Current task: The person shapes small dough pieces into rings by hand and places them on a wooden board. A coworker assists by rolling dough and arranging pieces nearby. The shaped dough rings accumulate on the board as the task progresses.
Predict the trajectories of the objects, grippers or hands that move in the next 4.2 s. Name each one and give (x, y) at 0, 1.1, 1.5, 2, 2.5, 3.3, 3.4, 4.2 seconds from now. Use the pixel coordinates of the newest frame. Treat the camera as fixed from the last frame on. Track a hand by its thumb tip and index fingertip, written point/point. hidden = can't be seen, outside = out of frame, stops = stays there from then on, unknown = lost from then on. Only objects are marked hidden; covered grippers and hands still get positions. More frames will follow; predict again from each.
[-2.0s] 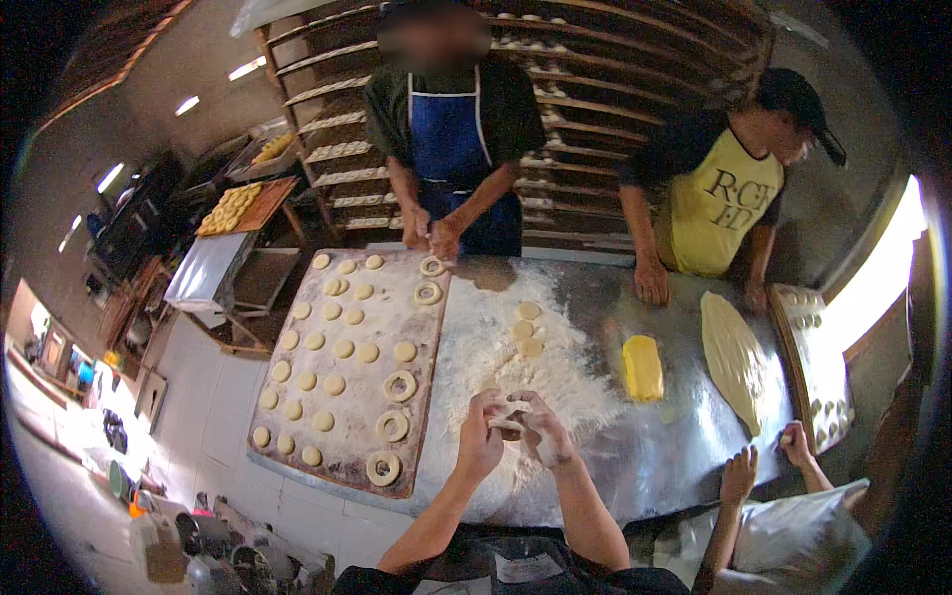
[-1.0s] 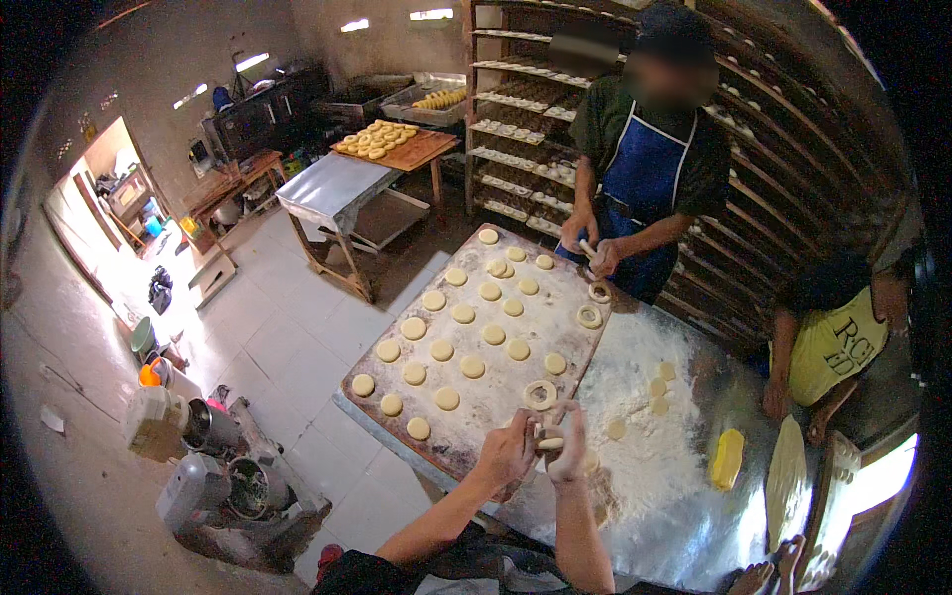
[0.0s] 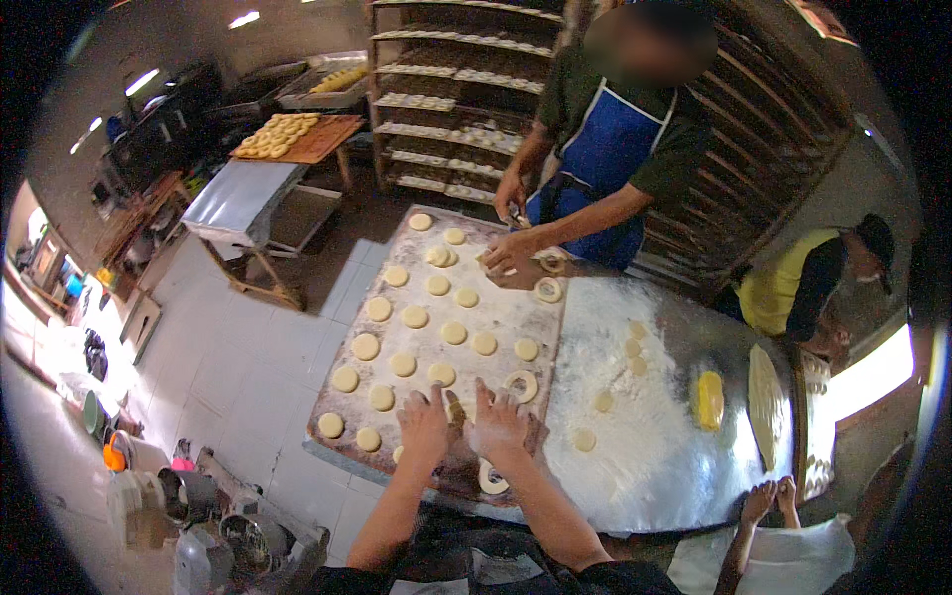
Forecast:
dough piece shaped into a ring: (585, 439) (614, 455) (620, 449) (610, 459) (539, 464) (447, 470) stops
dough piece shaped into a ring: (425, 418) (425, 418) (425, 418) (425, 418) (425, 418) (425, 418) (425, 418) (466, 413)
left hand: (445, 419)/(431, 385) (614, 459)/(607, 451) (605, 452)/(614, 433) (595, 448)/(587, 445) (531, 444)/(525, 440) (433, 443)/(410, 427) (435, 449)/(412, 432) (415, 441)/(410, 425)
right hand: (470, 422)/(484, 382) (613, 457)/(621, 428) (616, 455)/(614, 420) (637, 423)/(597, 414) (563, 441)/(528, 431) (469, 444)/(501, 405) (468, 451)/(498, 407) (459, 431)/(460, 407)

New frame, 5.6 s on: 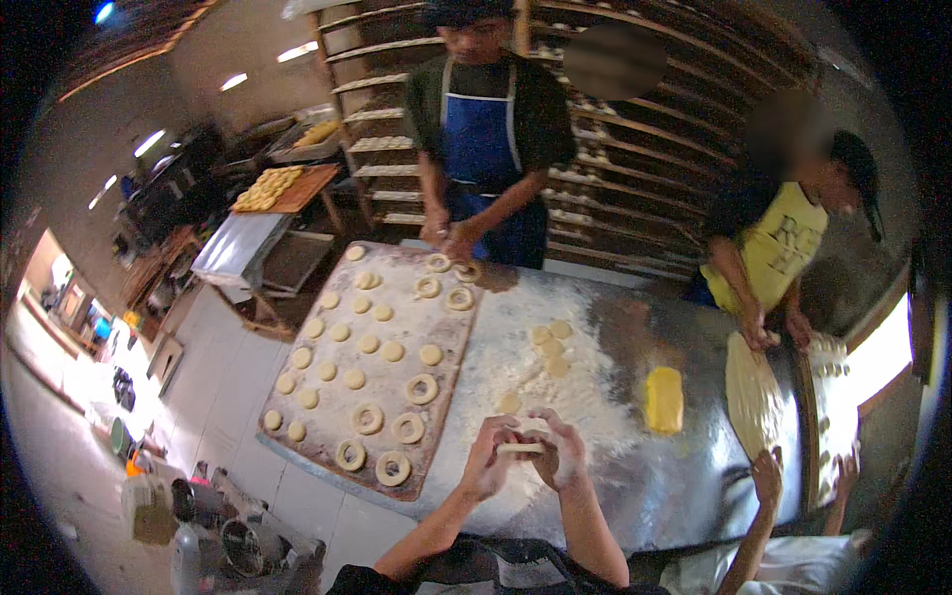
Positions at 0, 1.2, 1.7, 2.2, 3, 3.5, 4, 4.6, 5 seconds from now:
dough piece shaped into a ring: (521, 445) (342, 409) (332, 389) (341, 404) stops
dough piece shaped into a ring: (354, 378) (354, 378) (354, 378) (354, 378) (563, 429) (546, 431) (510, 433) (410, 440) (351, 433)
small dough disc: (326, 370) (326, 370) (326, 370) (326, 370) (489, 423) hidden hidden hidden (485, 434)
left hand: (523, 449)/(514, 423) (333, 395)/(339, 393) (330, 370)/(326, 366) (346, 408)/(328, 384) (482, 425)/(492, 415) (545, 433)/(540, 430) (510, 439)/(507, 415) (401, 422)/(407, 419) (346, 415)/(350, 417)
right hand: (556, 423)/(533, 414) (367, 380)/(358, 379) (342, 374)/(367, 362) (362, 402)/(376, 371) (568, 430)/(576, 418) (544, 441)/(555, 417) (534, 427)/(519, 404) (452, 405)/(424, 399) (378, 400)/(369, 393)

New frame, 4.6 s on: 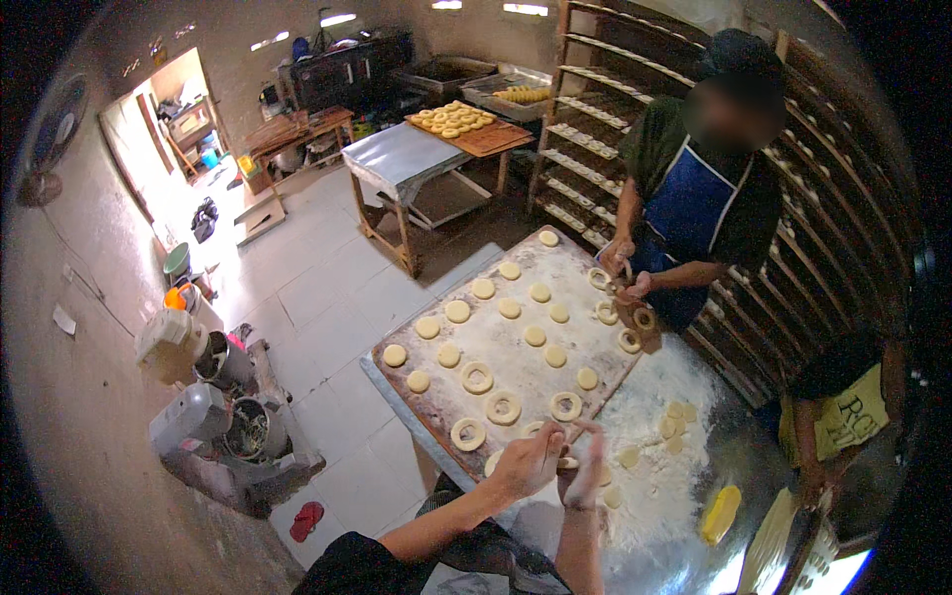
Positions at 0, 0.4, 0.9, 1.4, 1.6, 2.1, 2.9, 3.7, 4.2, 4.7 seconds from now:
dough piece shaped into a ring: (567, 461) (509, 426) (476, 400) (437, 399) (439, 398) (440, 406) stops
dough piece shaped into a ring: (448, 356) (448, 356) (448, 356) (448, 356) (448, 356) (449, 349) (646, 500) (623, 498) (548, 444) (471, 364)
small dough disc: (418, 381) (418, 381) (418, 381) (417, 383) (417, 384) (417, 386) (603, 500) hidden hidden (589, 499)
left hand: (559, 437)/(559, 434) (503, 402)/(499, 403) (467, 383)/(469, 385) (434, 384)/(420, 358) (442, 405)/(426, 375) (429, 389)/(418, 377) (600, 508)/(616, 496) (617, 499)/(625, 478) (542, 423)/(537, 417) (473, 349)/(476, 353)
right hand: (612, 444)/(581, 423) (550, 407)/(529, 389) (524, 380)/(500, 367) (462, 397)/(498, 370) (447, 408)/(479, 378) (437, 362)/(446, 348) (641, 499)/(658, 491) (653, 494)/(639, 469) (595, 416)/(561, 400) (496, 346)/(490, 339)

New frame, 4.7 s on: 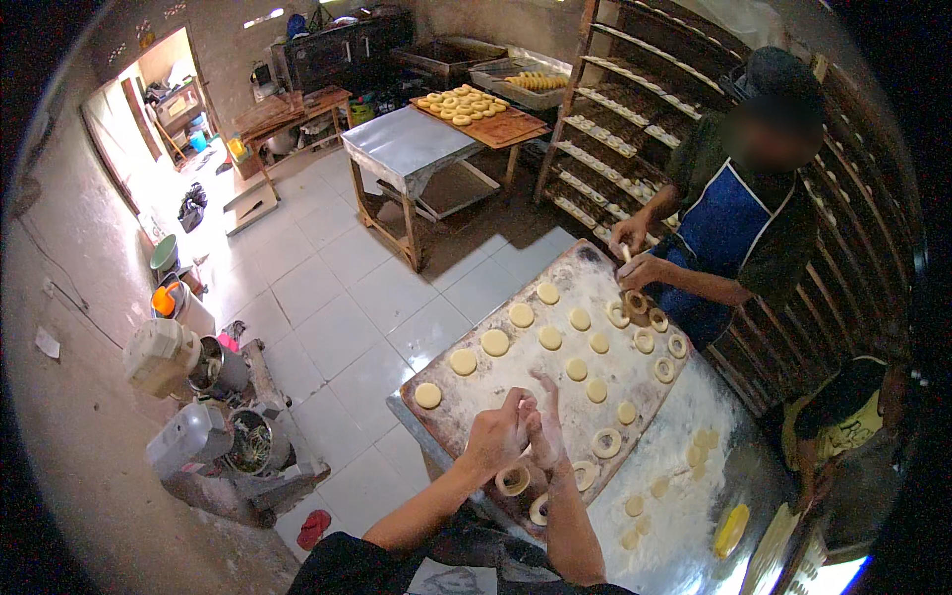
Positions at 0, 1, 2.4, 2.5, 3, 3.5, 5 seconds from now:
dough piece shaped into a ring: (528, 421) (491, 386) stops
small dough disc: (463, 361) (463, 361) (670, 477) (677, 473) hidden hidden hidden
dough piece shaped into a ring: (494, 342) (494, 342) (677, 510) (680, 509) (694, 526) (664, 490) (462, 360)
left hand: (527, 401)/(526, 401) (489, 395)/(466, 361) (674, 482)/(679, 471) (678, 479)/(682, 471) (681, 533)/(685, 519) (660, 482)/(663, 473) (455, 330)/(432, 315)
right hand: (553, 399)/(538, 382) (496, 392)/(523, 356) (666, 517)/(682, 510) (666, 516)/(679, 508) (700, 500)/(714, 492) (671, 489)/(664, 469) (476, 335)/(512, 309)

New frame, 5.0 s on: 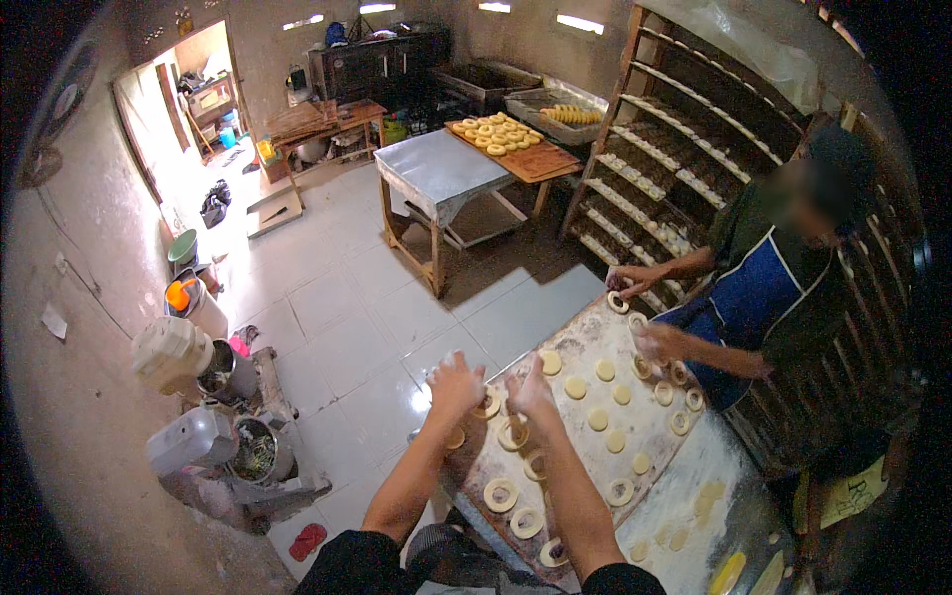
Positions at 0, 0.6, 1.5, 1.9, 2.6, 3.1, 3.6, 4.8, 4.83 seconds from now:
dough piece shaped into a ring: hidden hidden (619, 576) (653, 572) (668, 572) (628, 556) (544, 490) (455, 439) (455, 439)
dough piece shaped into a ring: (454, 437) (454, 437) (454, 437) (454, 437) (454, 437) (454, 437) (454, 437) (493, 484) (513, 490)
left hand: (481, 371)/(459, 353) (484, 405)/(462, 373) (537, 452)/(544, 447) (662, 567)/(659, 558) (678, 575)/(684, 558) (621, 533)/(614, 524) (532, 477)/(525, 466) (445, 435)/(434, 415) (446, 438)/(439, 419)
right hand: (501, 377)/(539, 354) (489, 402)/(519, 369) (638, 566)/(652, 563) (651, 579)/(665, 566) (687, 563)/(677, 546) (674, 548)/(642, 519) (571, 461)/(556, 444) (487, 484)/(499, 468) (510, 492)/(521, 477)

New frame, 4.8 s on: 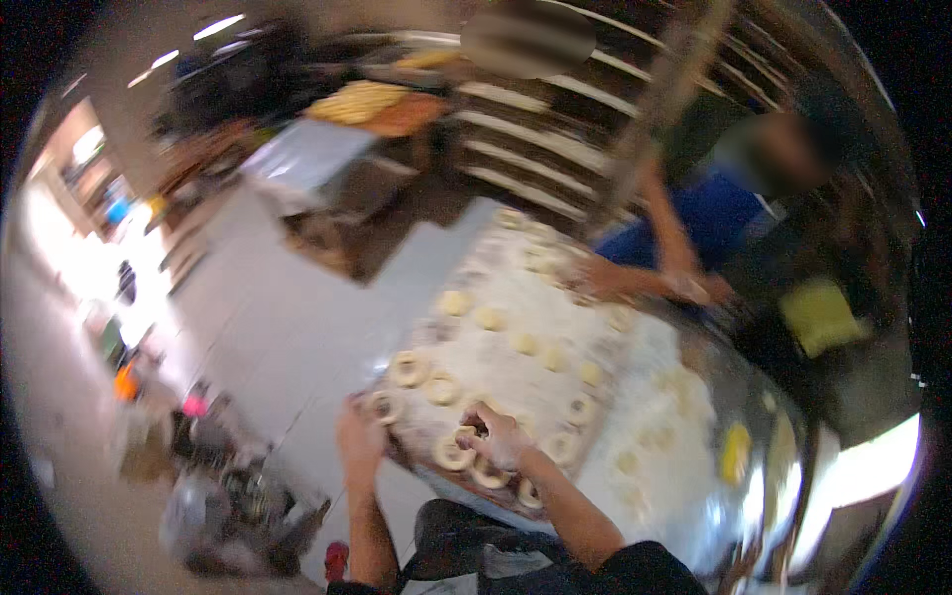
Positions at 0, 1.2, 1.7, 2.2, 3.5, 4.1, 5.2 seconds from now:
dough piece shaped into a ring: (467, 434) (691, 465) (692, 470) (626, 473) (417, 431) (417, 420) hidden
left hand: (380, 406)/(367, 391) (675, 471)/(676, 455) (674, 458)/(676, 451) (620, 452)/(611, 446) (398, 391)/(376, 377) (417, 420)/(387, 390) (564, 471)/(571, 457)
right hand: (463, 438)/(470, 419) (680, 451)/(696, 438) (690, 463)/(679, 445) (669, 449)/(622, 424) (444, 380)/(473, 346) (428, 419)/(439, 374) (625, 492)/(635, 478)

